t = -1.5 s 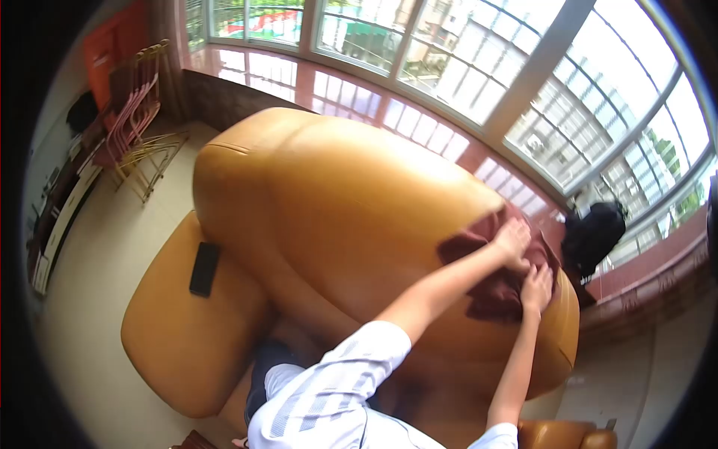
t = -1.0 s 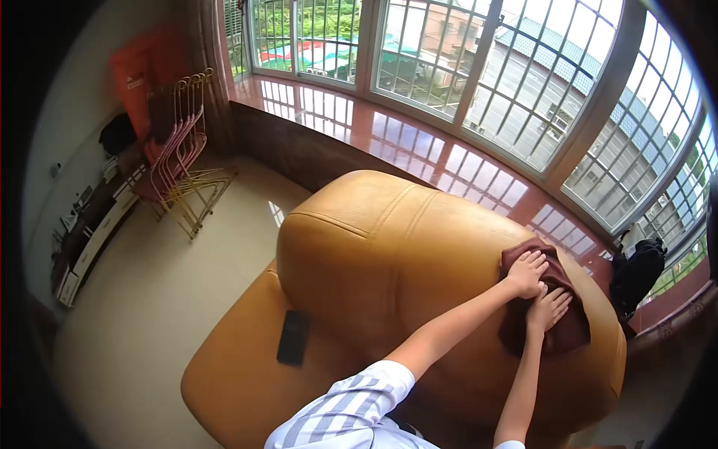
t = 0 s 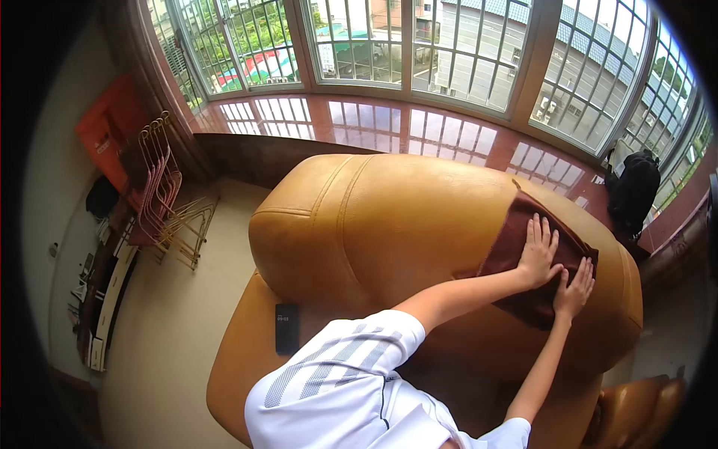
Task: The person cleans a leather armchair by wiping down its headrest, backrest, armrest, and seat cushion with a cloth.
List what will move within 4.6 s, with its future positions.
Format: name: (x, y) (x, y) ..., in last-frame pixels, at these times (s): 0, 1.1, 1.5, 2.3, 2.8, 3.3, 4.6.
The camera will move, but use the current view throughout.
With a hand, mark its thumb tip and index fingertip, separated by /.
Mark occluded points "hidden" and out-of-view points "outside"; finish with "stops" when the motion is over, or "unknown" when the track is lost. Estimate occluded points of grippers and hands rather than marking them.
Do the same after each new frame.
maroon cleaning cloth: (536, 260) (609, 310) (530, 282) (374, 236) (398, 242) (425, 182) (482, 213)
left hand: (562, 266)/(555, 229) (607, 333)/(620, 311) (504, 306)/(513, 276) (367, 244)/(371, 217) (386, 248)/(389, 229) (420, 183)/(411, 178) (470, 230)/(464, 203)
right hand: (565, 269)/(587, 258) (617, 307)/(629, 300) (500, 268)/(530, 249) (389, 263)/(392, 227) (437, 253)/(421, 239) (446, 195)/(453, 176) (509, 225)/(515, 205)

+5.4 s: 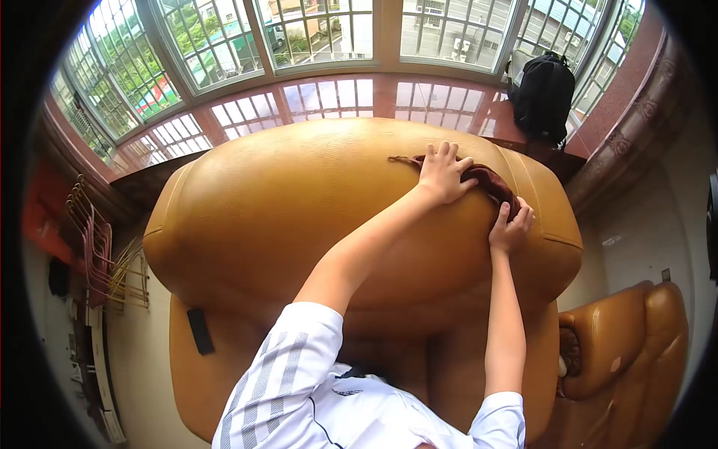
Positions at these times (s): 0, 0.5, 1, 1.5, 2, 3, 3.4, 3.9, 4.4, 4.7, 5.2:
maroon cleaning cloth: (482, 177) (484, 178) (458, 212) (222, 231) (266, 215) (315, 192) (304, 193) (300, 208) (312, 218) (313, 217) (303, 217)
left hand: (474, 183)/(466, 161) (475, 182)/(465, 160) (438, 224)/(440, 205) (202, 233)/(204, 226) (243, 222)/(238, 209) (287, 196)/(268, 176) (279, 208)/(264, 188) (267, 229)/(258, 205) (280, 229)/(270, 203) (279, 229)/(267, 205) (274, 225)/(257, 203)
right hand: (504, 203)/(519, 199) (505, 203)/(519, 200) (494, 221)/(505, 212) (249, 229)/(243, 211) (302, 218)/(307, 198) (364, 200)/(377, 182) (360, 201)/(372, 176) (363, 215)/(372, 189) (355, 228)/(380, 198) (357, 230)/(380, 205) (353, 235)/(378, 204)

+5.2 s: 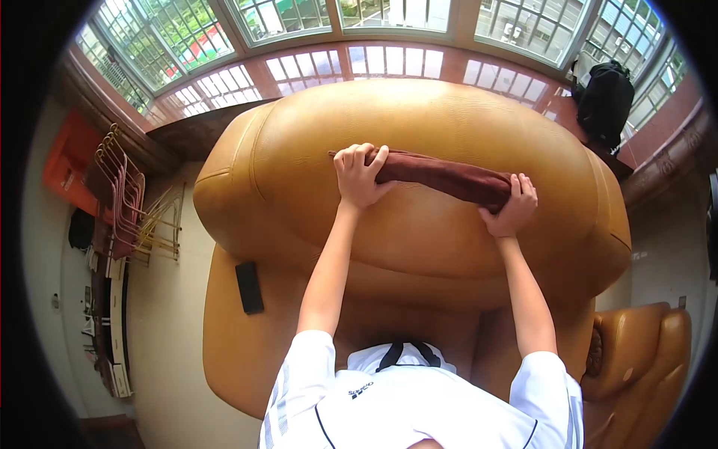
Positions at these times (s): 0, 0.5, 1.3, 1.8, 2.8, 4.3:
maroon cleaning cloth: (435, 174) (434, 169) (441, 177) (446, 179) (444, 161) (445, 160)
left hand: (397, 178)/(384, 151) (395, 178)/(379, 159) (440, 174)/(428, 171) (433, 179)/(428, 167) (429, 142)/(412, 129) (420, 143)/(408, 137)
right hand: (479, 200)/(513, 175) (438, 207)/(449, 174) (465, 179)/(486, 158) (467, 174)/(490, 162) (469, 152)/(489, 150) (471, 158)/(488, 156)

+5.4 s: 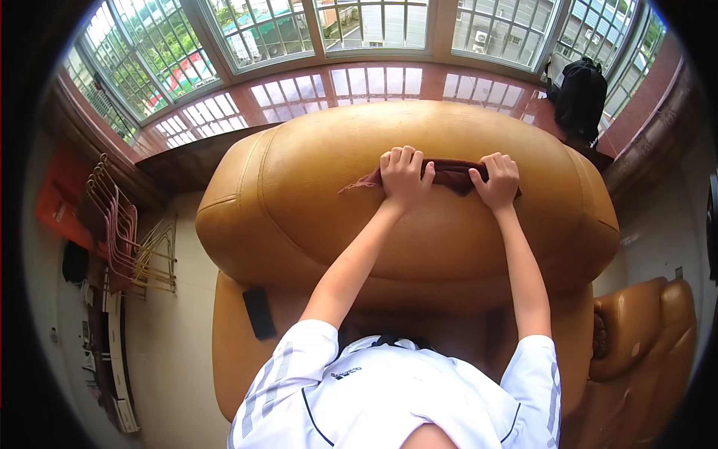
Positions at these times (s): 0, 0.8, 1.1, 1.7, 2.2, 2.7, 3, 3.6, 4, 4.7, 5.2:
maroon cleaning cloth: (447, 174) (444, 174) (426, 136) (414, 108) (413, 100) (410, 110) (434, 178) (491, 116) (494, 116) (455, 159) (323, 126)
left hand: (429, 164)/(420, 159) (427, 160)/(419, 157) (414, 119)/(406, 124) (405, 89)/(391, 87) (410, 79)/(400, 80) (407, 113)/(396, 98) (429, 183)/(420, 164) (495, 121)/(482, 110) (495, 120)/(477, 112) (452, 174)/(437, 154) (313, 131)/(298, 121)
right hand: (469, 168)/(485, 167) (433, 171)/(454, 159) (421, 124)/(440, 130) (414, 92)/(432, 96) (413, 88)/(427, 98) (412, 97)/(429, 99) (447, 184)/(463, 172) (498, 97)/(503, 107) (509, 104)/(511, 113) (467, 158)/(486, 152) (325, 132)/(341, 123)

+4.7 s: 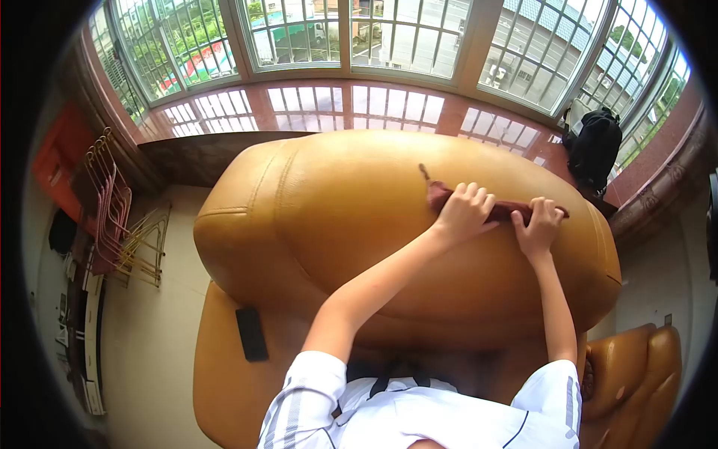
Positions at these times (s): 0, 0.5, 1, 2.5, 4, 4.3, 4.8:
maroon cleaning cloth: (499, 210) (363, 150) (358, 138) (531, 197) (532, 184) (534, 176) (525, 170)
left hand: (494, 225)/(483, 202) (351, 153)/(333, 138) (348, 143)/(331, 134) (525, 195)/(511, 182) (527, 183)/(508, 173) (530, 161)/(510, 151) (526, 176)/(506, 168)
right hand: (511, 211)/(530, 208) (364, 157)/(383, 149) (361, 141)/(383, 134) (538, 210)/(552, 199) (538, 196)/(550, 194) (538, 191)/(550, 193) (534, 174)/(542, 172)

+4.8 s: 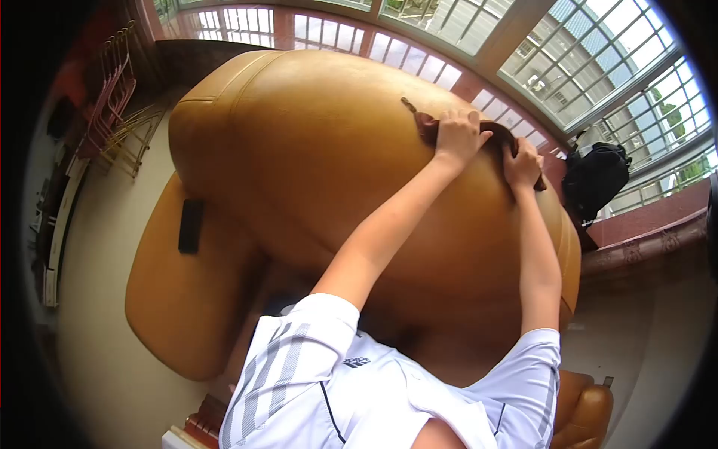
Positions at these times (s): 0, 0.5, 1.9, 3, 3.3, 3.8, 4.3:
maroon cleaning cloth: (492, 132) (487, 136) (542, 153) (495, 195) (495, 201) (511, 200) (556, 205)
left hand: (490, 135)/(469, 120) (487, 144)/(472, 130) (534, 144)/(528, 139) (484, 191)/(478, 178) (482, 187)/(477, 179) (503, 194)/(495, 180) (552, 199)/(545, 188)
right hand: (504, 141)/(514, 144) (502, 141)/(510, 130) (554, 163)/(559, 165) (513, 218)/(520, 226) (504, 228)/(517, 230) (525, 223)/(537, 226) (568, 220)/(570, 231)

